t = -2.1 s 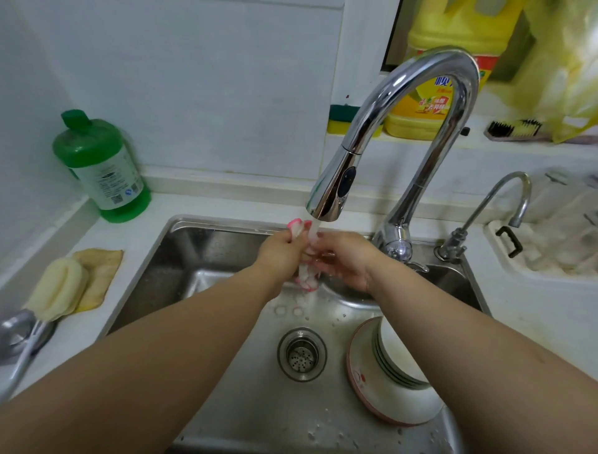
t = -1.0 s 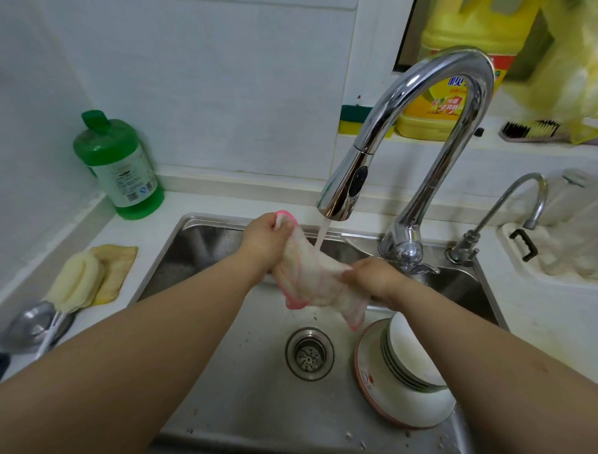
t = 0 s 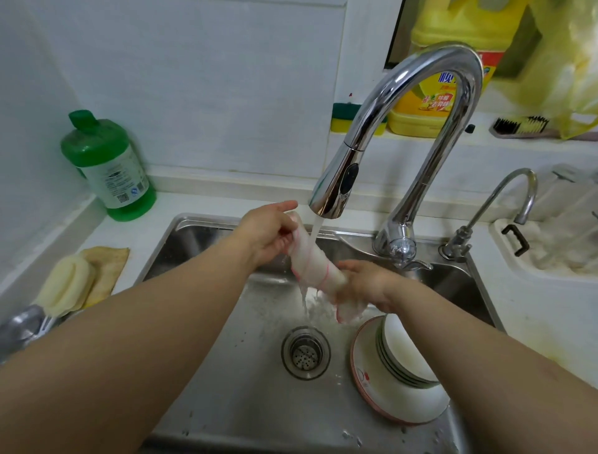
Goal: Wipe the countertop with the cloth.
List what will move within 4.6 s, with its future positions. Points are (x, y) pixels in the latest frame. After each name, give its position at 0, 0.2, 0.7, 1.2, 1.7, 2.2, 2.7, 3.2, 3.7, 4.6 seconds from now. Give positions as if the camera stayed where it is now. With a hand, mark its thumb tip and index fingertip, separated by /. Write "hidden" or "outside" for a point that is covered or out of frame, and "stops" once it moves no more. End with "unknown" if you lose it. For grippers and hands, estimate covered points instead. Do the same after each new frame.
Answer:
white cloth with pink trim: (318, 267) (314, 268) (299, 251) (308, 293) (299, 266) (294, 257) (298, 276) (292, 267) (316, 260) (302, 281)
left hand: (293, 227)/(297, 207) (271, 228)/(276, 213) (270, 236)/(277, 258) (286, 237)/(311, 245) (285, 233)/(301, 244) (286, 220)/(318, 240) (293, 229)/(306, 249) (267, 276)/(266, 255) (302, 261)/(298, 250) (302, 240)/(315, 251)
right hand: (330, 306)/(328, 277) (345, 287)/(355, 289) (303, 227)/(300, 215) (285, 227)/(291, 252) (306, 234)/(298, 263) (285, 218)/(286, 221) (280, 212)/(292, 238) (309, 244)/(306, 243) (330, 239)/(332, 251) (298, 228)/(293, 243)

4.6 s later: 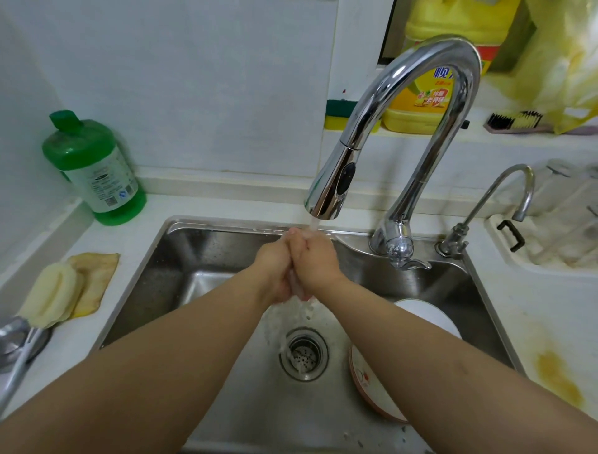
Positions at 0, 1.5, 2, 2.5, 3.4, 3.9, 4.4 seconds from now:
white cloth with pink trim: (299, 284) (297, 251) (340, 268) (327, 275) (310, 275) (311, 268) (320, 286)
chrome faucet lever handle: (417, 264) (417, 264) (417, 264) (416, 248) stops
left hand: (298, 241)/(312, 252) (283, 265)/(296, 255) (334, 255)/(331, 250) (323, 256)/(323, 252) (304, 291)/(305, 281) (303, 285)/(305, 275) (319, 316)/(317, 313)
right hand: (294, 230)/(289, 245) (303, 218)/(306, 217) (364, 264)/(363, 266) (410, 241)/(408, 244) (306, 292)/(312, 303) (313, 286)/(311, 249) (321, 294)/(322, 283)

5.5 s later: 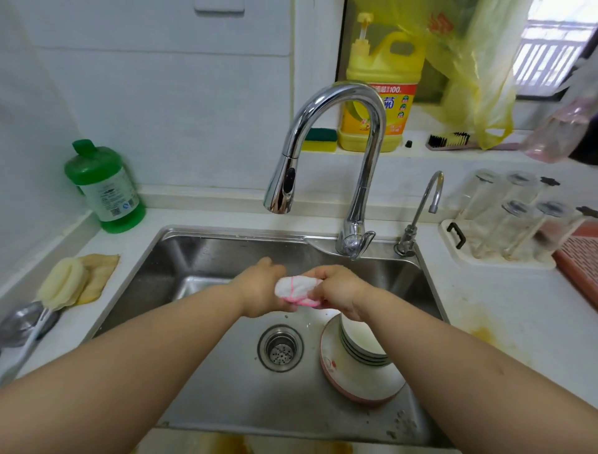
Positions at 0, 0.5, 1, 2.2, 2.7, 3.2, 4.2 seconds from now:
white cloth with pink trim: (298, 290) (326, 305) (488, 384) outside outside outside outside
left hand: (295, 307)/(283, 285) (314, 271)/(313, 293) (463, 330)/(451, 341) outside outside/(472, 449) outside/(469, 447) (508, 453)/(471, 384)
right hand: (311, 300)/(297, 285) (322, 309)/(333, 307) (555, 368)/(574, 383) outside outside/(550, 442) outside (592, 399)/outside

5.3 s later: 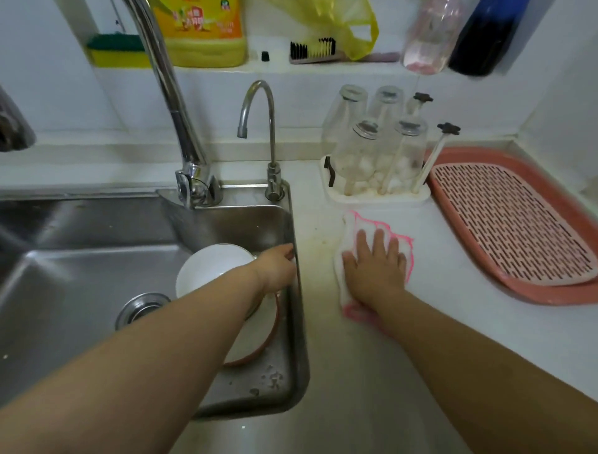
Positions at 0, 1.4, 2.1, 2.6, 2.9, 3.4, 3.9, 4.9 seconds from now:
white cloth with pink trim: (374, 260) (316, 277) (388, 305) (342, 324) (416, 337) (426, 355) (417, 336) (427, 279)
left hand: (293, 266)/(305, 249) (291, 282)/(301, 269) (311, 374)/(318, 295) (308, 388)/(319, 340) (311, 390)/(306, 331) (296, 419)/(306, 365) (310, 394)/(317, 356) (315, 339)/(306, 305)
right hand: (348, 250)/(362, 229) (296, 274)/(296, 255) (359, 292)/(377, 267) (313, 322)/(324, 286) (381, 325)/(395, 293) (396, 339)/(405, 307) (387, 320)/(400, 290) (401, 263)/(413, 243)

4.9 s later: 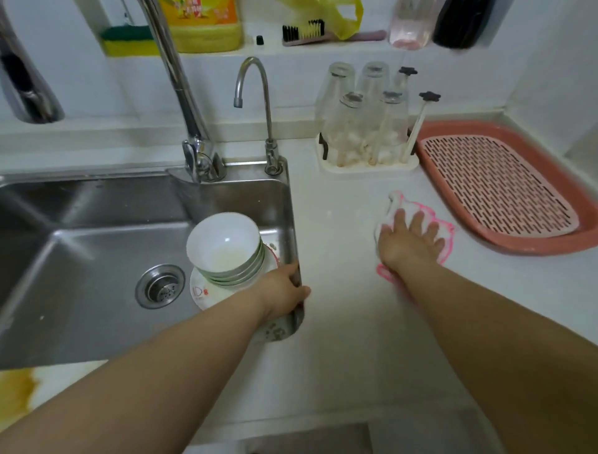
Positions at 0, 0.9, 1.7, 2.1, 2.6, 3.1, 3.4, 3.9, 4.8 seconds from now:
white cloth with pink trim: (413, 237) (353, 366) (105, 403) (118, 405) (65, 410) (4, 410) (25, 418) outside outside
left hand: (309, 287)/(302, 262) (222, 394)/(236, 350) outside/(55, 426) outside/(43, 434) outside outside outside outside outside
right hand: (388, 223)/(400, 207) (318, 369)/(341, 328) (67, 418)/(93, 364) (83, 406)/(113, 351) (22, 423)/(58, 364) outside outside/(36, 363) outside outside

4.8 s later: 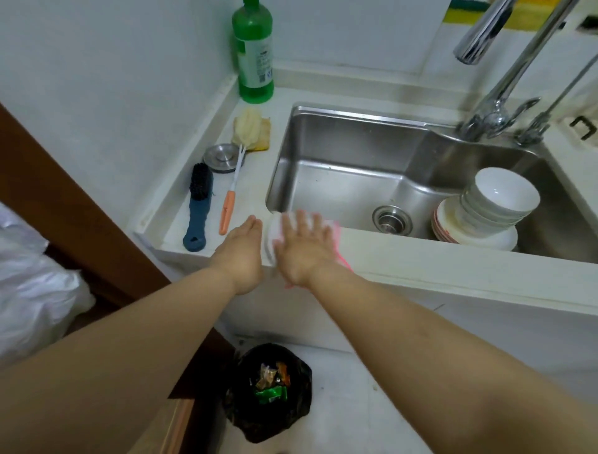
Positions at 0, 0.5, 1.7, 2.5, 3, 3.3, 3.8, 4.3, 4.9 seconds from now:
white cloth with pink trim: (301, 243) (327, 250) (341, 252) (240, 253) (245, 252) (383, 263) (452, 281) (439, 272) (482, 276)
sponge bottle brush with orange handle: (237, 170) (237, 170) (229, 172) (278, 196) (287, 210) stops
left hand: (250, 258)/(257, 212) (232, 263)/(242, 215) (216, 258)/(225, 217) (226, 258)/(224, 216) (238, 257)/(237, 220) (250, 254)/(255, 219) (336, 266)/(348, 230) (395, 266)/(394, 246) (424, 273)/(423, 244)
right hand: (280, 237)/(291, 209) (302, 271)/(303, 239) (333, 233)/(350, 213) (236, 247)/(239, 218) (242, 248)/(241, 219) (381, 255)/(380, 232) (451, 277)/(459, 250) (441, 277)/(441, 244) (481, 288)/(483, 243)

